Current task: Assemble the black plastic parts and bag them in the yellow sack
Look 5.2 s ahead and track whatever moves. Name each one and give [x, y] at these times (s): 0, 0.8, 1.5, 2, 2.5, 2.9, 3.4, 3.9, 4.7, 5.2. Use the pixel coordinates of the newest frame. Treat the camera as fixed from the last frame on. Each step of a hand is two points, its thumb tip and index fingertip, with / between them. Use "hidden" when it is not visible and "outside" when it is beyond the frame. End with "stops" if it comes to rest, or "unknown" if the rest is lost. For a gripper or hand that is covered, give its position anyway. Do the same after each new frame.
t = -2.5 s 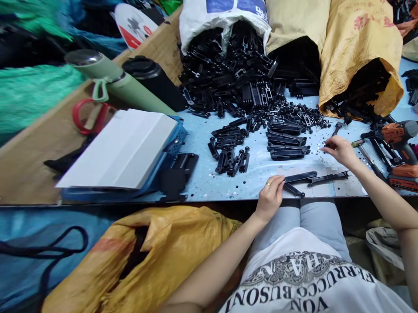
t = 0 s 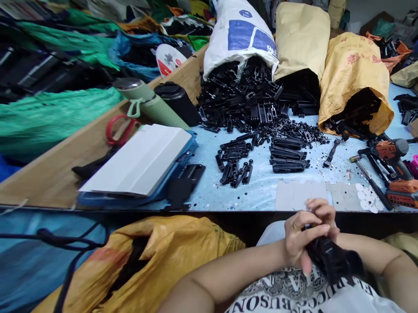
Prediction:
long black plastic bar: hidden hidden [312, 156] [328, 199] [323, 207] [319, 196] [317, 184] [315, 195] [314, 188] [311, 184]
short black plastic arm: hidden hidden hidden hidden [285, 184] [291, 189] [289, 191] [289, 191] [298, 188] [299, 181]
left hand: [311, 274]/[329, 233] [283, 136]/[287, 136] [289, 129]/[292, 131] [292, 187]/[300, 186] [287, 189]/[289, 183] [292, 192]/[294, 184] [291, 193]/[293, 186] [292, 192]/[294, 184] [300, 193]/[303, 180] [301, 185]/[305, 173]
right hand: [330, 230]/[310, 217] [301, 108]/[295, 102] [323, 149]/[327, 145] [334, 175]/[339, 169] [324, 194]/[335, 184] [314, 198]/[308, 188] [310, 186]/[314, 178] [307, 202]/[308, 189] [307, 195]/[303, 178] [306, 192]/[306, 172]

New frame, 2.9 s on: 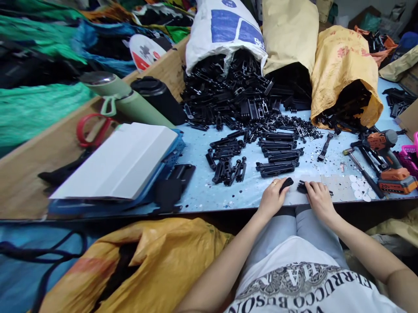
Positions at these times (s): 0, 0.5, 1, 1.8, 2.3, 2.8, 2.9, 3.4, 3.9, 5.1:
thin black plastic link: [325, 147] [325, 147] [325, 147] [325, 147] [325, 147] [325, 147] [325, 147] [323, 164] [314, 193] [324, 189]
long black plastic bar: [313, 190] [311, 178] [310, 189] [308, 182] [306, 177] [300, 181] [300, 187] [288, 186] [284, 190] [301, 184]
short black plastic arm: [286, 184] [284, 186] [284, 186] [293, 182] [293, 175] [290, 175] hidden hidden hidden [291, 196]
left hand: [287, 187]/[289, 179] [286, 188]/[287, 180] [287, 187]/[289, 178] [294, 186]/[298, 174] [295, 178]/[299, 167] [289, 179]/[289, 167] [291, 187]/[289, 170] [297, 188]/[301, 181] [308, 201]/[304, 184] [315, 142]/[317, 140]
right hand: [309, 191]/[303, 182] [304, 180]/[308, 172] [302, 196]/[303, 183] [302, 188]/[297, 172] [301, 185]/[300, 165] [302, 177]/[297, 164] [317, 161]/[310, 152] [327, 171]/[326, 166] [315, 197]/[319, 193] [327, 154]/[325, 150]

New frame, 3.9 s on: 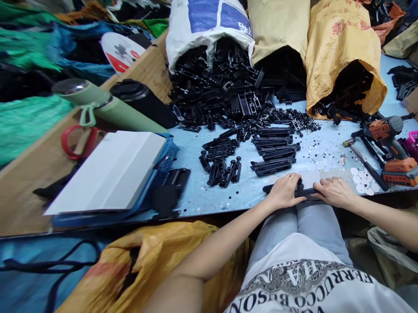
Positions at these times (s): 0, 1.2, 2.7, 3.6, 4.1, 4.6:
thin black plastic link: [312, 191] [323, 185] [323, 185] [330, 222] [321, 200] hidden
long black plastic bar: [282, 188] [299, 181] [299, 180] [316, 208] [307, 200] [338, 183]
left hand: [306, 200]/[302, 182] [313, 135]/[315, 133] [282, 184]/[289, 178] [304, 209]/[301, 210] [299, 215]/[301, 191] [333, 185]/[341, 174]
right hand: [314, 195]/[318, 190] [325, 148]/[324, 143] [315, 175]/[314, 177] [335, 215]/[336, 209] [321, 175]/[326, 162] [342, 166]/[341, 158]

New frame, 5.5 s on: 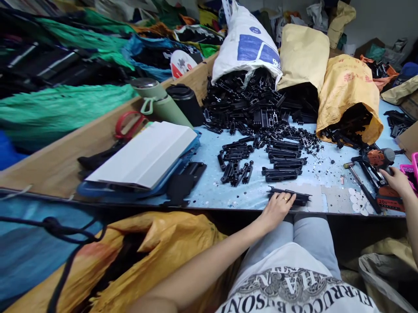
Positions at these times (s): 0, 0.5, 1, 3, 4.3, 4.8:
orange and grey cordless drill: [386, 174] [384, 174] [377, 164] [280, 155] hidden [321, 141]
long black plastic bar: [289, 197] [276, 185] hidden hidden hidden hidden
left hand: [288, 200]/[294, 192] [301, 154]/[290, 146] [305, 159]/[295, 147] [310, 184]/[301, 168] [298, 157]/[296, 149] [296, 157]/[296, 148]
right hand: [379, 171]/[383, 170] [369, 168]/[375, 169] [361, 162]/[362, 156] [283, 169]/[283, 164] unknown

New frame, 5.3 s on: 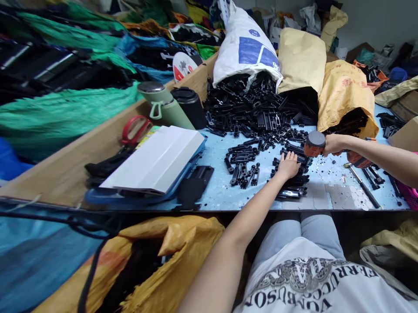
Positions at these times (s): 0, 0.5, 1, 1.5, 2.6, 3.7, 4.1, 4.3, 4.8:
orange and grey cordless drill: [333, 147] [328, 154] [331, 163] [343, 182] [374, 167] stops
bunch of assembled black plastic parts: [292, 174] [292, 174] [292, 174] [292, 174] [292, 174] [287, 184] [226, 206] [116, 244] [127, 277]
left hand: [300, 163]/[297, 155] [305, 194]/[299, 173] [303, 195]/[299, 175] [301, 193]/[298, 175] [302, 191]/[303, 188] [292, 187]/[287, 184] [209, 209]/[219, 210] [35, 271]/[78, 275] unknown
right hand: [326, 156]/[326, 155] [323, 164]/[322, 162] [326, 176]/[324, 173] [335, 192]/[332, 187] [368, 149]/[372, 147] [293, 178]/[287, 171] [234, 212]/[238, 185] [90, 281]/[130, 228] unknown

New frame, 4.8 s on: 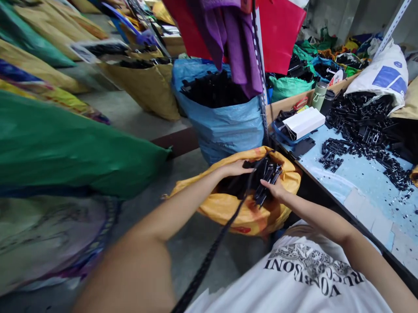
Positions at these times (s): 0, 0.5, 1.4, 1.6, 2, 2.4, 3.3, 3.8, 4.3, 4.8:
large yellow woven sack: [238, 197] [238, 197] [309, 172] [333, 163] stops
bunch of assembled black plastic parts: [262, 164] [251, 179] [255, 161] stops
long black plastic bar: hidden hidden hidden hidden hidden hidden [408, 199] [391, 207] [391, 214] [387, 209]
short black plastic arm: hidden hidden hidden hidden hidden hidden hidden [339, 159] [365, 192] [378, 196]

